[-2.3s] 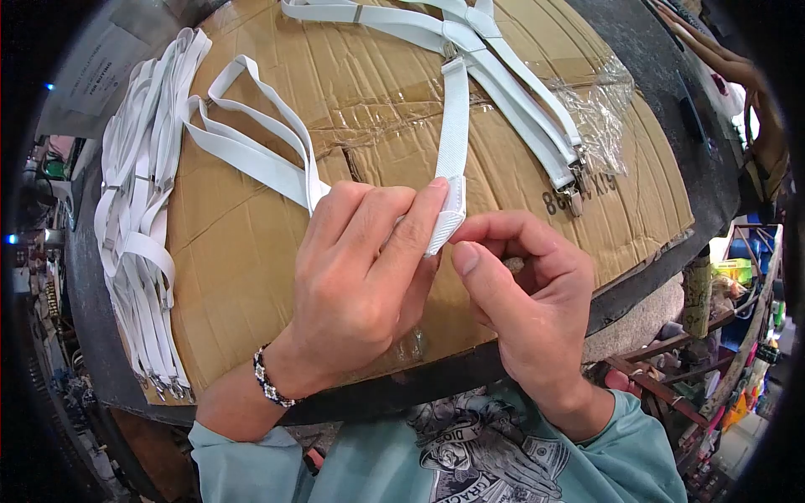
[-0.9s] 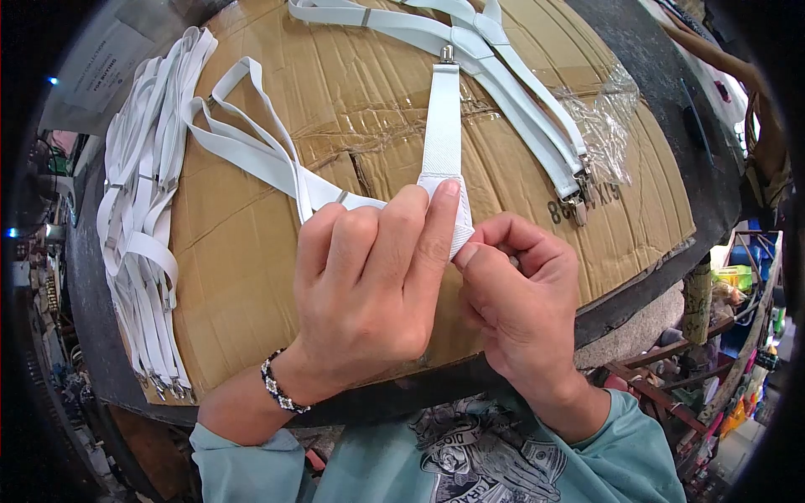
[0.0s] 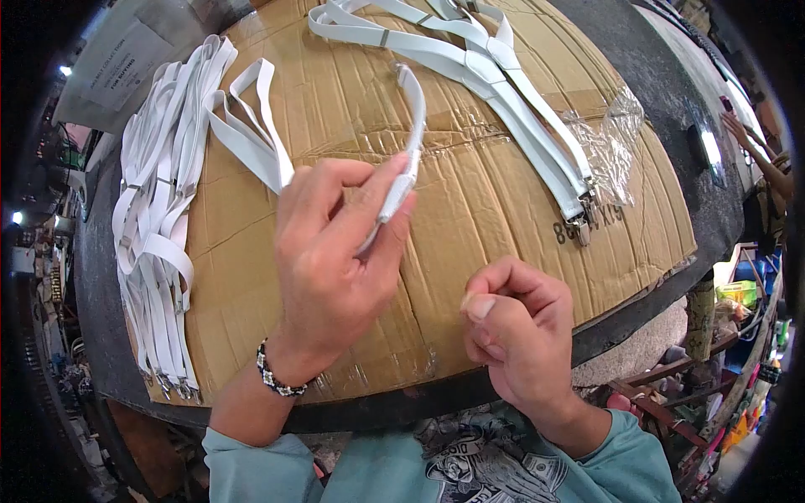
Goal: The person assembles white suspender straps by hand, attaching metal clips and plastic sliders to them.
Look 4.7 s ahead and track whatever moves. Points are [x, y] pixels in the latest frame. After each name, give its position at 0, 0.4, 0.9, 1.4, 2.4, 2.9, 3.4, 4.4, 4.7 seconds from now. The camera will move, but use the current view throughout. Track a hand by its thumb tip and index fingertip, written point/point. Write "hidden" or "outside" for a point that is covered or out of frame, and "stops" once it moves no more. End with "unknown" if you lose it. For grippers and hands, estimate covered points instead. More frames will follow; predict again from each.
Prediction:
white Y-shaped suspenders: [400, 191] [418, 203] [437, 226] [445, 243] [442, 240] [451, 225] [461, 222] [479, 273] [477, 276]
small brownish thread snips: hidden [499, 331] hidden hidden [549, 261] hidden hidden [549, 257] [568, 266]
left hand: [401, 206]/[400, 155] [430, 222]/[420, 173] [446, 260]/[444, 209] [409, 267]/[394, 276] [412, 277]/[381, 303] [434, 256]/[385, 249] [443, 257]/[417, 238] [434, 287]/[463, 265] [442, 288]/[467, 262]
right hand: [472, 295]/[469, 308] [445, 329]/[445, 332] [513, 210]/[499, 161] [497, 245]/[506, 218] [487, 242]/[488, 219] [498, 228]/[507, 200] [505, 230]/[526, 197] [508, 275]/[511, 243] [556, 281]/[546, 255]

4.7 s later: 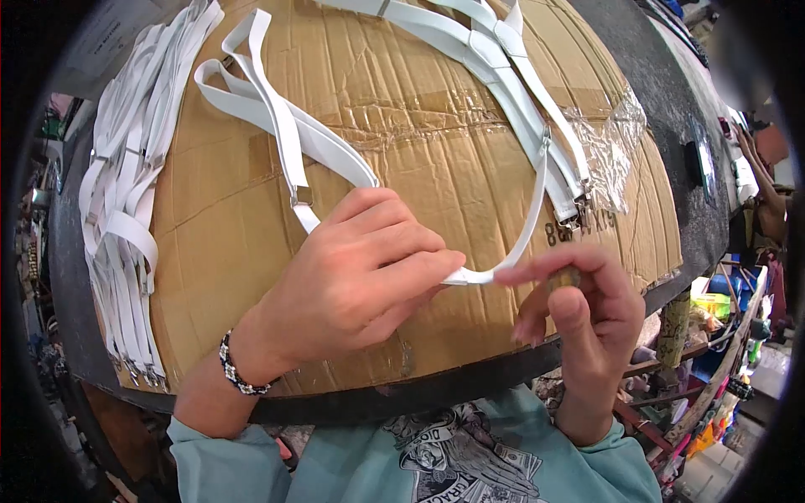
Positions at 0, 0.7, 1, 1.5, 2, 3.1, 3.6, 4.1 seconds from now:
white Y-shaped suspenders: [463, 277] [475, 268] [485, 259] [482, 261] [451, 287] [434, 299] stops
small brownish thread snips: [565, 279] [507, 271] [527, 266] [535, 260] [541, 273] [461, 306] [457, 306] [466, 304]
left hand: [422, 286]/[453, 262] [440, 285]/[474, 246] [456, 302]/[485, 218] [457, 323]/[515, 218] [447, 310]/[474, 269] [415, 313]/[443, 290] stops
right hand: [552, 296]/[541, 263] [512, 279]/[510, 247] [517, 280]/[522, 243] [528, 279]/[535, 232] [541, 291]/[546, 250] [475, 306]/[473, 286] [464, 310]/[467, 291] [469, 306]/[476, 284]

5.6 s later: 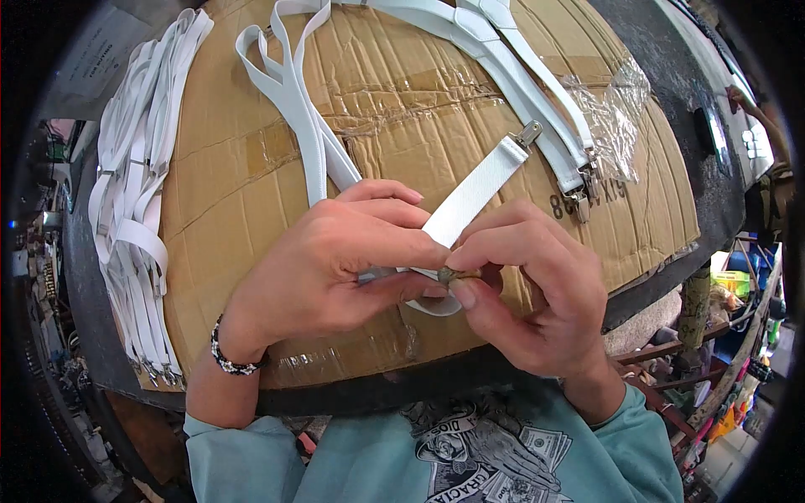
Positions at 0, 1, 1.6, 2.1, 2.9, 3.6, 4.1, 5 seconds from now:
white Y-shaped suspenders: [425, 272] [416, 265] [410, 260] [419, 261] [413, 260] [422, 261] [403, 270] [446, 264]
small brownish thread snips: [454, 274] [447, 267] [439, 267] [462, 261] [444, 268] [454, 277] [516, 262] hidden
left hand: [420, 293]/[452, 266] [402, 283]/[430, 253] [404, 280]/[431, 252] [405, 286]/[429, 252] [403, 280]/[430, 250] [409, 281]/[433, 252] [397, 298]/[418, 268] [414, 294]/[503, 171]
right hand: [467, 277]/[468, 253] [460, 273]/[457, 247] [452, 273]/[445, 250] [469, 272]/[466, 250] [459, 272]/[455, 256] [470, 289]/[468, 277] [522, 272]/[527, 248] [492, 249]/[470, 250]

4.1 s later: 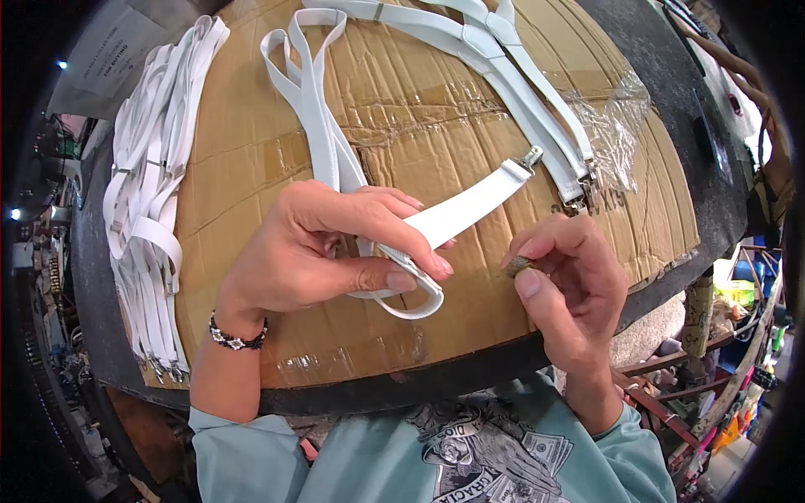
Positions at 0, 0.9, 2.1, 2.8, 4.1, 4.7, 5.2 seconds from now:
white Y-shaped suspenders: [413, 270] [453, 265] [479, 258] [455, 244] [437, 204] [458, 226] [445, 199]
small brownish thread snips: [518, 265] hidden hidden hidden hidden [531, 358] hidden
left hand: [407, 297]/[427, 268] [422, 295]/[505, 180] [415, 271]/[449, 231] [424, 249]/[439, 205] [384, 222]/[376, 206] [385, 243]/[386, 230] [370, 228]/[381, 201]
right hand: [523, 275]/[528, 252] [495, 251]/[475, 254] [613, 266]/[563, 272] [522, 382]/[494, 352] [650, 219]/[604, 218] [578, 294]/[444, 311] [486, 243]/[498, 152]

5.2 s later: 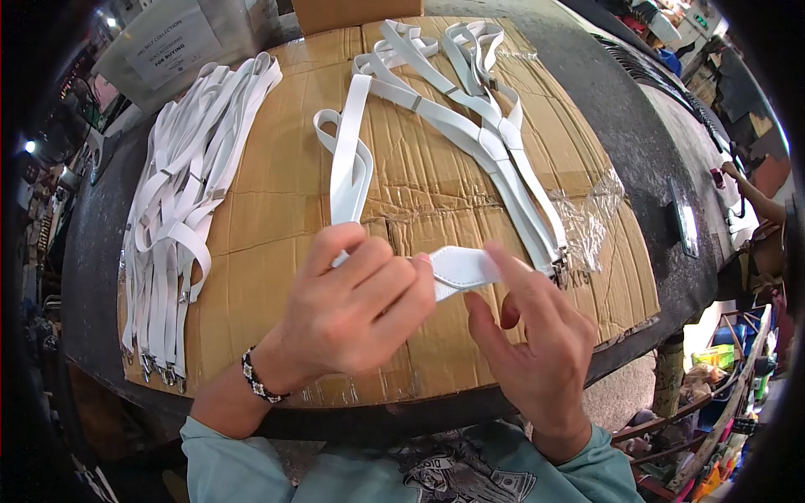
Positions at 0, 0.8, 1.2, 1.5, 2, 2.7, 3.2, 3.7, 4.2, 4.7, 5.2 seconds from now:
white Y-shaped suspenders: [460, 268] [441, 268] [445, 275] [452, 308] [467, 314] [460, 327] [480, 321] [489, 304] [475, 321] [462, 330] [456, 352]
small brownish thread snips: hidden hidden hidden hidden hidden hidden [512, 366] [527, 351] hidden hidden hidden
left hand: [405, 281]/[422, 263] [408, 285]/[404, 292] [410, 290]/[411, 305] [424, 346]/[433, 360] [437, 344]/[446, 343] [456, 371]/[475, 318] [456, 361]/[472, 274] [446, 320]/[466, 280] [440, 348]/[441, 335] [428, 329]/[430, 316] [423, 350]/[419, 341]
right hand: [482, 300]/[497, 242] [462, 304]/[466, 262] [464, 307]/[466, 264] [465, 318]/[459, 275] [485, 315]/[485, 285] [484, 339]/[466, 330] [500, 311]/[470, 335] [521, 296]/[489, 311] [501, 304]/[487, 291] [493, 328]/[480, 324] [487, 344]/[474, 334]

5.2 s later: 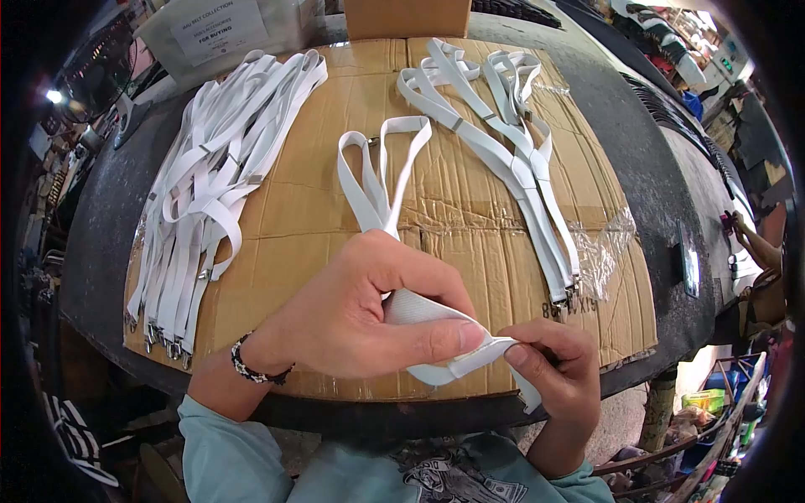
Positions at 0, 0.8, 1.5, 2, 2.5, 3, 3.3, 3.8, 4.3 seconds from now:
white Y-shaped suspenders: [485, 351] [497, 353] [500, 311] [502, 305] [493, 299] [497, 305] stops
left hand: [466, 343]/[462, 335] [477, 373]/[467, 365] [490, 326]/[485, 314] [495, 331]/[493, 320] [486, 327]/[491, 318] [493, 329]/[492, 319] [487, 326]/[485, 321] [488, 319]/[486, 317] [486, 326]/[485, 323]
right hand: [509, 349]/[497, 340] [496, 343]/[485, 331] [503, 345]/[507, 318] [505, 346]/[507, 318] [497, 329]/[495, 316] [491, 330]/[499, 332] stops

